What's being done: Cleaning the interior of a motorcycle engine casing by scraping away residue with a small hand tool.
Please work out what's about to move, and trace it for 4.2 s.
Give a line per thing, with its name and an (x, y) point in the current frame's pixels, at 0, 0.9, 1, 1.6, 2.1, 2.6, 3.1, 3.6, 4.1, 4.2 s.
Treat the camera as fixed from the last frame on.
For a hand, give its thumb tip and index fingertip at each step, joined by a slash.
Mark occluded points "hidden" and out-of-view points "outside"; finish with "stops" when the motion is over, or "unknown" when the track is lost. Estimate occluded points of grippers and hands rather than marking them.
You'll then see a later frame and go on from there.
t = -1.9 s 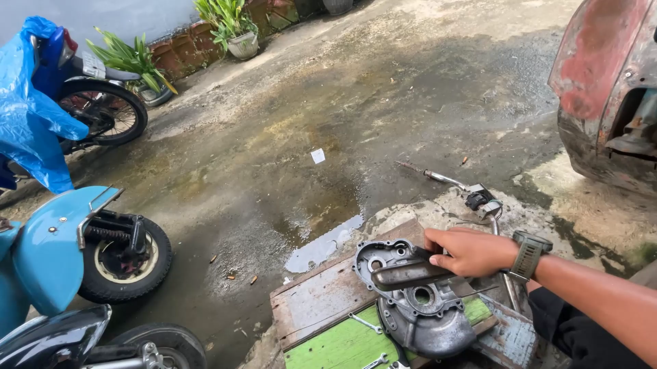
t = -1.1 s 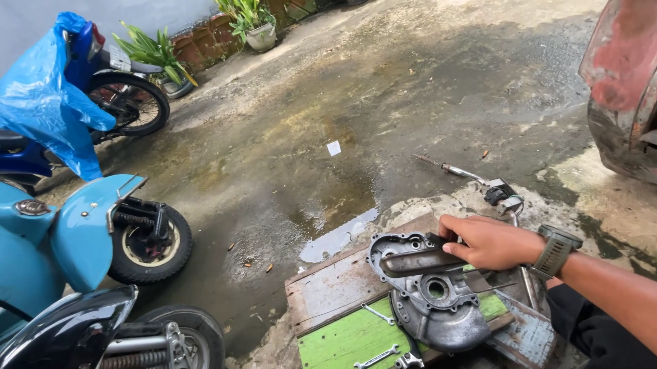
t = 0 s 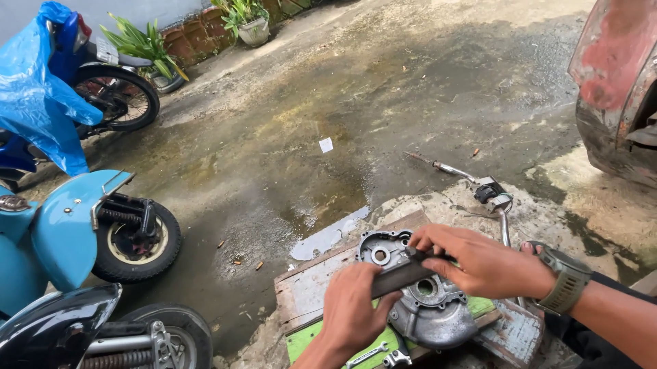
grey metal engine cover: (395, 279) (391, 279) (391, 280) (385, 276) (383, 277) (382, 279) (386, 276) (386, 278) (385, 284) (385, 284)
small black cleaning brush: (429, 253) (463, 231) (459, 231) (458, 229) (455, 232) (457, 230) (457, 230) (460, 221) stops
left hand: (400, 296)/(382, 278) (392, 298)/(371, 285) (392, 298)/(371, 284) (386, 297)/(366, 287) (383, 298)/(365, 287) (384, 298)/(366, 291) (387, 299)/(371, 277) (389, 301)/(371, 279) stops
right hand: (426, 268)/(420, 256) (436, 262)/(420, 255) (437, 259)/(423, 253) (443, 251)/(433, 243) (440, 252)/(432, 242) (441, 249)/(431, 240) (446, 251)/(429, 242) (455, 248)/(430, 239) (457, 248)/(427, 243) (453, 253)/(423, 249)

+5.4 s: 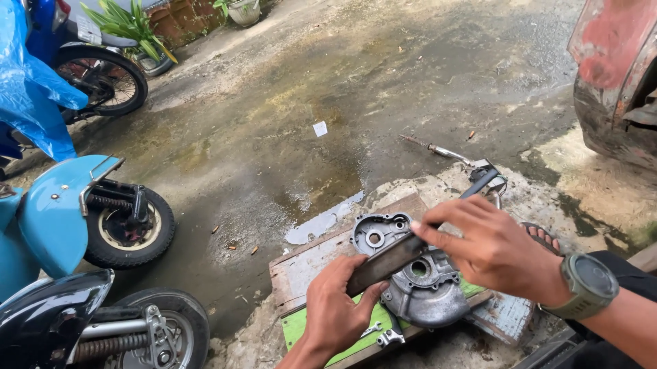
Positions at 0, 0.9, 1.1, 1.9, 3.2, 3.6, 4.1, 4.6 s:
grey metal engine cover: (385, 262) (393, 251) (391, 254) (387, 261) (377, 261) (390, 263) (380, 257) (382, 259)
small black cleaning brush: (458, 202) (461, 191) (446, 206) (440, 224) (450, 237) (454, 233) stops
left hand: (386, 284)/(368, 260) (395, 274)/(381, 266) (394, 275)/(376, 270) (379, 274)/(374, 262) (369, 272)/(366, 253) (378, 275)/(375, 256) (371, 270)/(369, 246) (372, 272)/(370, 246)
right hand: (451, 233)/(415, 227) (452, 217)/(437, 197) (438, 222)/(423, 208) (426, 236)/(417, 224) (429, 249)/(429, 243) (434, 245)/(433, 237) stops

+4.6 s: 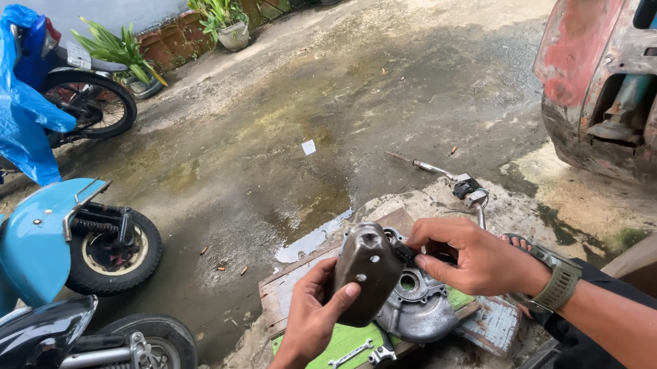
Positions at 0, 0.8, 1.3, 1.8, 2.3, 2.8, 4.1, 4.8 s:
grey metal engine cover: (366, 275) (371, 280) (365, 275) (363, 270) (365, 265) (368, 257) (365, 259) (358, 257)
small black cleaning brush: (436, 249) (438, 249) (439, 252) (438, 254) (435, 251) (427, 277) (426, 279) (400, 300)
left hand: (357, 288)/(355, 262) (363, 292)/(361, 266) (356, 287)/(355, 258) (352, 282)/(351, 256) (348, 272)/(348, 247) (348, 263)/(349, 238) (339, 259)/(350, 241) (334, 255)/(346, 238)
right hand: (418, 261)/(416, 253) (418, 259)/(414, 254) (418, 262)/(412, 254) (418, 264)/(413, 254) (413, 261)/(411, 258) (411, 264)/(412, 264) (409, 267)/(409, 267) (403, 283)/(407, 275)

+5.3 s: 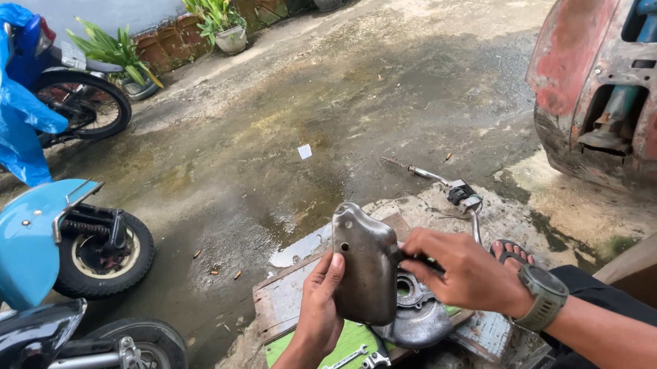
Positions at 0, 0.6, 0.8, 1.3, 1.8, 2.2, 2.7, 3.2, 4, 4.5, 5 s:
small black cleaning brush: (431, 262) (424, 270) (425, 266) (427, 258) (430, 256) (432, 255) (446, 228) (430, 263) (443, 232) (434, 254) (440, 240)
right hand: (403, 275)/(405, 265) (405, 279)/(402, 268) (404, 294)/(402, 286) (409, 274)/(411, 261) (416, 282)/(406, 291) (429, 274)/(402, 283) (437, 254)/(408, 268) (426, 280)/(403, 298) (439, 259)/(410, 271) (435, 272)/(405, 284) (434, 265)/(407, 273)

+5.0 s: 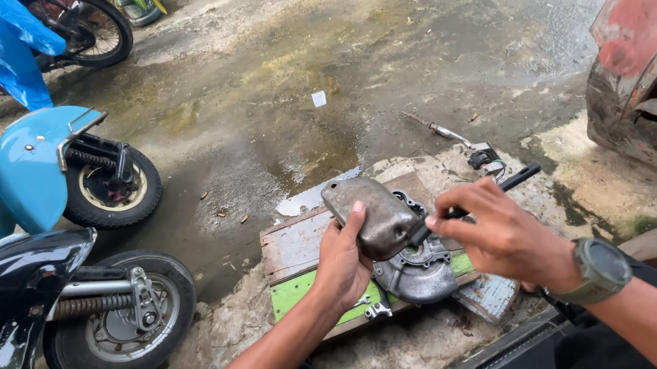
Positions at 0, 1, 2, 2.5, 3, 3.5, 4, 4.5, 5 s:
grey metal engine cover: (372, 217) (361, 209) (355, 198) (352, 212) (366, 217) (363, 221) (372, 219) (381, 226) (383, 230)
small black cleaning brush: (475, 202) (462, 211) (452, 226) (448, 235) (459, 212) (441, 226) (433, 239) (440, 233) (460, 209)
left hand: (357, 205)/(361, 204) (346, 199)/(339, 195) (322, 191)/(376, 176) (348, 198)/(370, 214) (356, 192)/(389, 218) (348, 192)/(386, 218) (364, 197)/(398, 216) (376, 200)/(397, 233) (381, 201)/(400, 236)
right hand: (462, 227)/(433, 233) (444, 230)/(432, 235) (428, 250)/(414, 244) (420, 268)/(404, 268) (425, 238)/(409, 230) (421, 242)/(397, 238) (416, 252)/(392, 260) (409, 271)/(394, 267) (418, 255)/(403, 244)

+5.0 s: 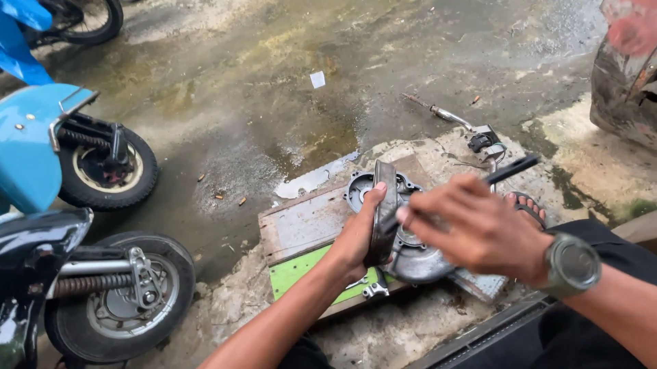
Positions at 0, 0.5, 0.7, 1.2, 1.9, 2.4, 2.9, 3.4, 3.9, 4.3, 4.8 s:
grey metal engine cover: (383, 213) (390, 216) (391, 218) (390, 218) (384, 213) (381, 209) (374, 202) (376, 204) (375, 205) (368, 200) (348, 188)
small black cleaning brush: (462, 192) (435, 220) (454, 200) (451, 194) (440, 221) (448, 214) (451, 206) (450, 207) (443, 214) (461, 195) (428, 214)
left hand: (381, 184)/(399, 219) (392, 189)/(411, 220) (393, 189)/(413, 218) (392, 190)/(412, 222) (381, 186)/(403, 219) (370, 182)/(395, 212) (357, 181)/(393, 207) (358, 182)/(399, 214) (355, 182)/(393, 215) (351, 183)/(387, 201) (330, 186)/(359, 178)
right hand: (419, 237)/(404, 227) (413, 245)/(395, 251) (420, 232)/(403, 234) (428, 229)/(403, 232) (418, 252)/(400, 250) (433, 237)/(403, 239) (428, 234)/(403, 233) (430, 234)/(403, 230) (417, 232)/(406, 229) (423, 219)/(417, 214) (415, 222)/(414, 231)

